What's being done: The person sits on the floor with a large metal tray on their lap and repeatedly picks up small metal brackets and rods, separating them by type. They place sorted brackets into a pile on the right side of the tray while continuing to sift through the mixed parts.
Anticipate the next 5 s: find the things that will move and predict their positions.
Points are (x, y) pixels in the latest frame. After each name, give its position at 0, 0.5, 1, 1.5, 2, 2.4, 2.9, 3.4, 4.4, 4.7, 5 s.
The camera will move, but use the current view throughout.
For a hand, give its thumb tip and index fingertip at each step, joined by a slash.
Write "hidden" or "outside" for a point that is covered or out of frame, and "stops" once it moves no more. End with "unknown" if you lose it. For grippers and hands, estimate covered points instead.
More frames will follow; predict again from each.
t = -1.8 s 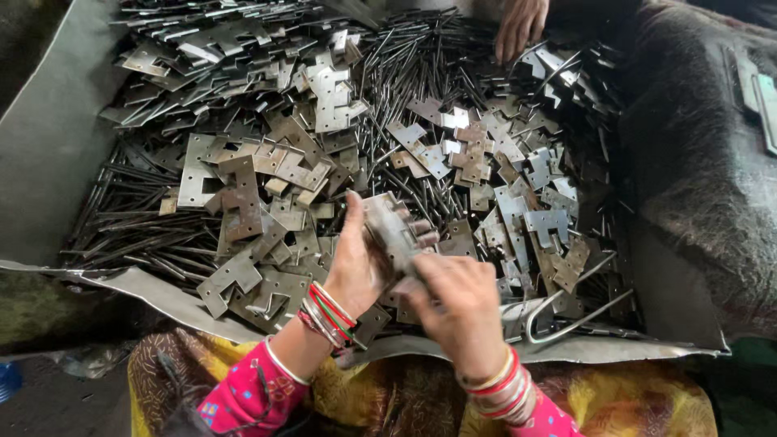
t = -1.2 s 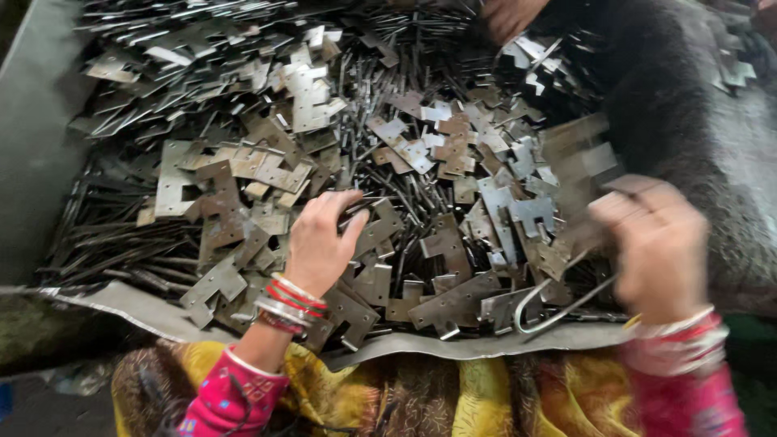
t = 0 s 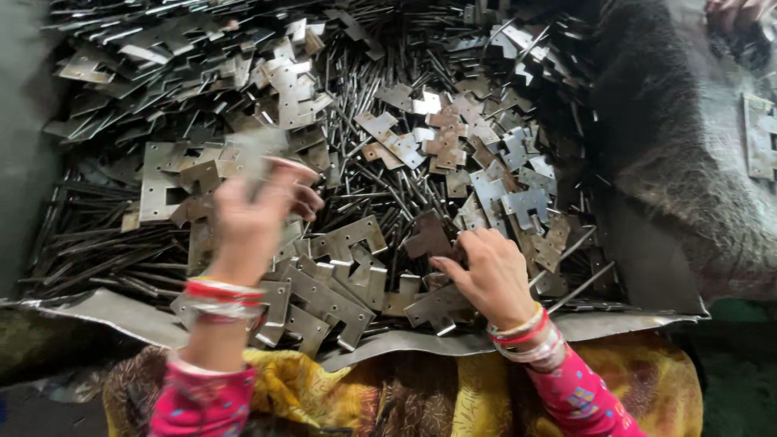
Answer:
notched metal hinge leaf: (257, 158) (376, 188) (393, 196) (323, 199) (396, 254) (465, 215) (754, 122) (754, 122) (754, 122) (754, 122) hidden
notched metal hinge leaf: (431, 237) (464, 226) (464, 226) (487, 213) (407, 256) (476, 220) (759, 123) (759, 123) (759, 123) hidden hidden
notched metal hinge leaf: hidden hidden hidden hidden hidden hidden (384, 231) (332, 167) (379, 194) (297, 183) (362, 209)
thin metal rod: hidden hidden hidden hidden hidden hidden hidden hidden hidden (324, 183) (388, 222)
left hand: (293, 175)/(306, 174) (360, 197)/(361, 195) (376, 204)/(378, 202) (340, 158)/(358, 174) (394, 204)/(423, 211) (386, 192)/(394, 187) (359, 244)/(347, 221) (321, 183)/(320, 184) (389, 210)/(378, 201) (293, 158)/(318, 161) (379, 192)/(399, 187)
right hand: (435, 261)/(462, 257) (467, 246)/(476, 240) (467, 245)/(475, 238) (486, 234)/(494, 224) (453, 236)/(453, 224) (492, 230)/(488, 220) outside (463, 241)/(481, 220) (482, 222)/(503, 209) (468, 209)/(479, 188) (492, 204)/(487, 184)

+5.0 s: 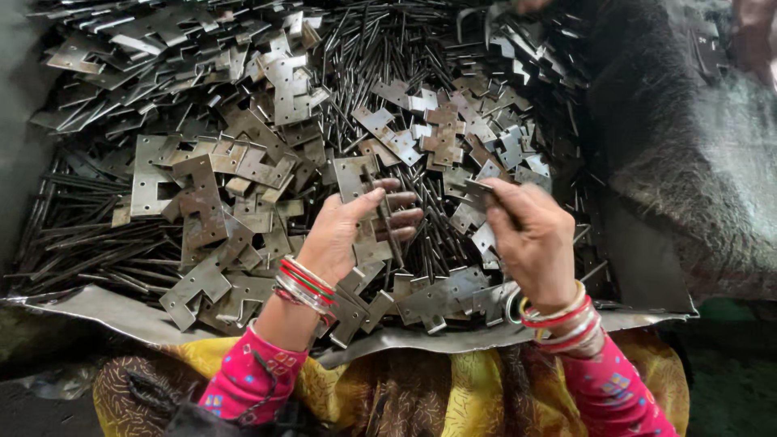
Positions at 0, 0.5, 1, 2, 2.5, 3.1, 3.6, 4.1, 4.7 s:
notched metal hinge leaf: (362, 206) (401, 229) (427, 238) (737, 119) (737, 119) (737, 119) hidden hidden hidden
notched metal hinge leaf: (483, 194) (406, 234) (435, 240) (744, 122) (744, 122) (744, 122) hidden hidden hidden
notched metal hinge leaf: hidden hidden hidden (392, 239) (364, 239) (340, 172) (398, 194) (405, 235) (451, 237)
notched metal hinge leaf: hidden hidden hidden hidden hidden (465, 260) (494, 229) (457, 200) (458, 239)
left hand: (377, 191)/(396, 186) (364, 182)/(420, 198) (405, 205)/(409, 207) (393, 256)/(385, 226) (353, 216)/(338, 213) (341, 185)/(353, 165) (419, 225)/(409, 221) (394, 198)/(427, 206) (438, 212)/(425, 240)
right hand: (488, 205)/(483, 185) (405, 291)/(403, 255) (455, 254)/(443, 242) (631, 174)/(651, 170) (480, 243)/(496, 243) (489, 266)/(462, 239) (501, 240)/(509, 219) (461, 225)/(467, 202) (472, 255)/(464, 240)

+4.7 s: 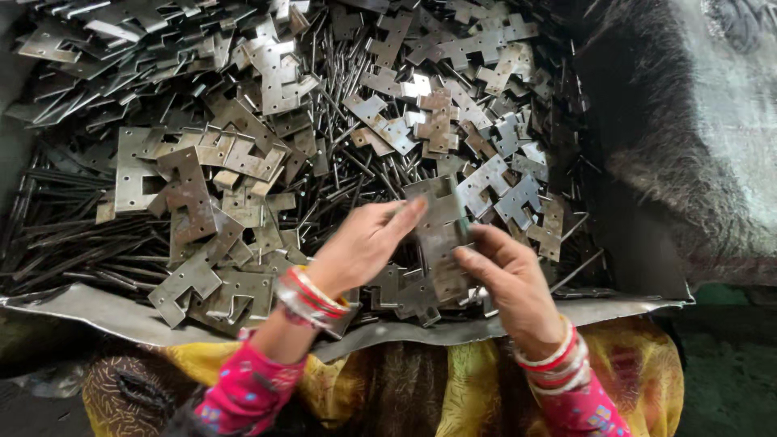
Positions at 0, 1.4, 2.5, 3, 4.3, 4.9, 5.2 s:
notched metal hinge leaf: (439, 237) (714, 131) hidden hidden hidden hidden hidden
notched metal hinge leaf: (447, 239) (721, 133) hidden hidden hidden hidden hidden
notched metal hinge leaf: hidden (384, 211) (394, 205) (390, 202) (487, 224) (724, 137) (720, 143)
notched metal hinge leaf: hidden (400, 306) (449, 237) (464, 230) (496, 231) (731, 141) (728, 146)
notched metal hinge leaf: hidden hidden hidden hidden hidden (335, 304) (352, 200)
left hand: (426, 211)/(413, 239) (383, 236)/(365, 224) (395, 232)/(377, 223) (406, 227)/(400, 223) (348, 286)/(353, 266) (320, 295)/(338, 258) (340, 220)/(333, 206)
right hand: (462, 254)/(453, 238) (430, 309)/(418, 287) (459, 255)/(466, 251) (471, 251)/(477, 250) (511, 231)/(507, 216) (737, 146)/outside (542, 217)/(553, 200)

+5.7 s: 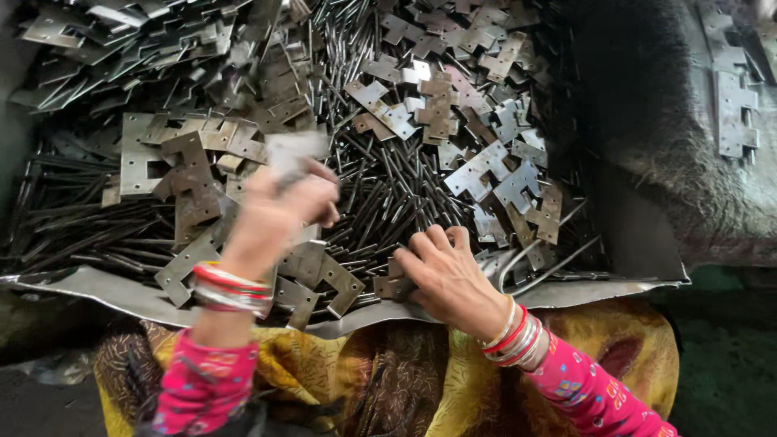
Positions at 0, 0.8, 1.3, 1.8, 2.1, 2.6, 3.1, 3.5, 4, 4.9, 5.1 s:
notched metal hinge leaf: (295, 158) (322, 151) (355, 209) (418, 223) (658, 113) (749, 110) (749, 110) (749, 110) hidden hidden hidden
notched metal hinge leaf: (407, 277) (473, 198) (362, 215) (427, 226) (667, 117) (756, 112) (756, 112) (756, 112) hidden hidden hidden
notched metal hinge leaf: (338, 285) (338, 285) (338, 285) (338, 285) (359, 278) (376, 210) (248, 200) (371, 230) (301, 204) (387, 225) (404, 223)
notched metal hinge leaf: hidden (418, 272) (418, 272) (418, 272) (418, 272) (418, 272) (396, 275) (419, 246) (473, 202) (400, 227) (417, 222)
left hand: (323, 183)/(331, 188) (345, 172)/(348, 172) (325, 168)/(372, 178) (394, 211)/(390, 207) (337, 279)/(360, 253) (375, 229)/(361, 214) (194, 147)/(235, 162) (378, 253)/(360, 236) (297, 157)/(318, 168) (370, 186)/(396, 199) (330, 250)/(322, 233)
right hand: (419, 292)/(396, 255) (499, 224)/(503, 213) (377, 256)/(383, 230) (444, 229)/(434, 215) (664, 140)/(682, 131) (710, 144)/(746, 131) (415, 293)/(403, 248) (427, 265)/(425, 249) (488, 225)/(494, 214) (415, 247)/(411, 229) (437, 244)/(433, 227)

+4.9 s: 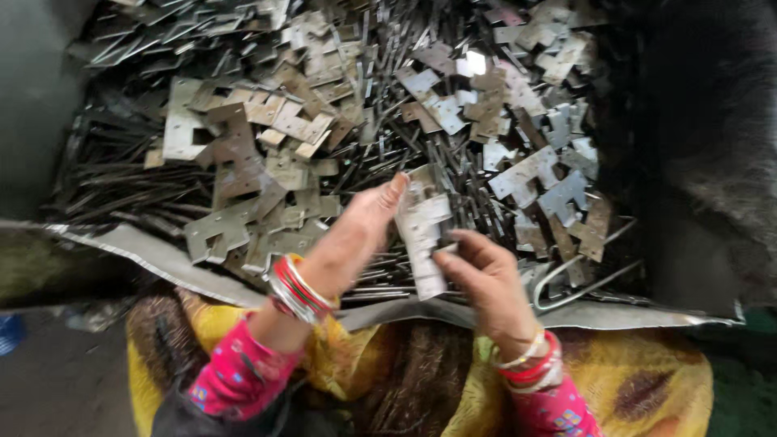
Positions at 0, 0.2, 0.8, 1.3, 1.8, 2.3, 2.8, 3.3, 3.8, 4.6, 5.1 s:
notched metal hinge leaf: (422, 231) (436, 229) (696, 155) outside outside hidden hidden hidden hidden hidden hidden
notched metal hinge leaf: (430, 233) (446, 229) (703, 161) outside outside hidden hidden hidden hidden hidden hidden
notched metal hinge leaf: hidden (343, 248) (343, 173) (331, 176) (410, 207) (420, 244) (319, 187) (383, 217) (389, 224) (516, 218) outside
notched metal hinge leaf: hidden hidden hidden hidden (527, 276) (502, 234) (504, 212) (443, 200) (399, 229) (525, 222) outside
notched metal hinge leaf: hidden hidden hidden hidden hidden hidden hidden hidden hidden (371, 224) (290, 196)
thin metal rod: hidden hidden hidden hidden hidden hidden (331, 223) (395, 242) hidden hidden hidden
left hand: (409, 189)/(432, 205) (356, 248)/(350, 230) (293, 148)/(295, 154) (269, 122)/(331, 149) (405, 236)/(384, 227) (391, 249)/(388, 248) (339, 158)/(348, 153) (380, 185)/(400, 190) (378, 188)/(412, 186) (351, 223)/(355, 212) (259, 142)/(274, 157)
right hand: (444, 255)/(440, 236) (466, 255)/(463, 237) (698, 198)/(714, 194) outside (516, 284)/(522, 267) (513, 248)/(522, 238) (509, 242)/(511, 233) (442, 228)/(450, 219) (435, 245)/(449, 217) (533, 232)/(527, 211) outside

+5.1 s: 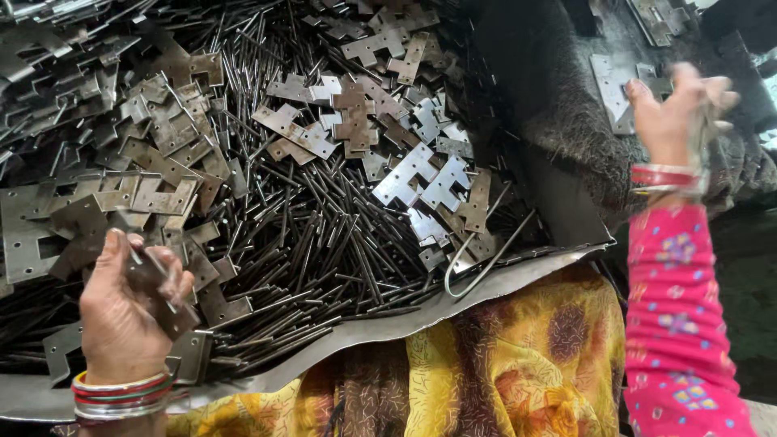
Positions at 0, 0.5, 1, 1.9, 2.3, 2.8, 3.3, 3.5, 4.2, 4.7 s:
notched metal hinge leaf: (656, 87) (660, 104) (660, 104) hidden hidden hidden hidden hidden hidden hidden
notched metal hinge leaf: (663, 90) (666, 106) (666, 106) hidden hidden hidden hidden hidden hidden hidden
notched metal hinge leaf: (155, 285) (227, 310) (311, 288) (219, 315) (268, 305) (378, 243) (661, 91) (671, 104) (671, 104) hidden
notched metal hinge leaf: hidden hidden (405, 182) (227, 316) (275, 310) (387, 244) (668, 94) (679, 107) (679, 107) hidden
notched metal hinge leaf: hidden hidden hidden hidden hidden hidden (253, 235) (292, 221) (296, 276) (284, 246)
left hand: (108, 235)/(134, 244) (254, 283)/(286, 282) (296, 288)/(299, 285) (216, 241)/(278, 235) (277, 242)/(302, 228) (260, 291)/(251, 283) (228, 262)/(245, 236) (295, 289)/(299, 253) (308, 290)/(332, 272) (268, 266)/(263, 267)
right hand: (638, 83)/(665, 69) (422, 246)/(441, 228) (429, 172)/(405, 145) (288, 280)/(288, 263) (338, 284)/(326, 265) (413, 242)/(408, 224) (632, 80)/(661, 75) (523, 147)/(527, 141) (391, 231)/(391, 201) (460, 189)/(445, 160)

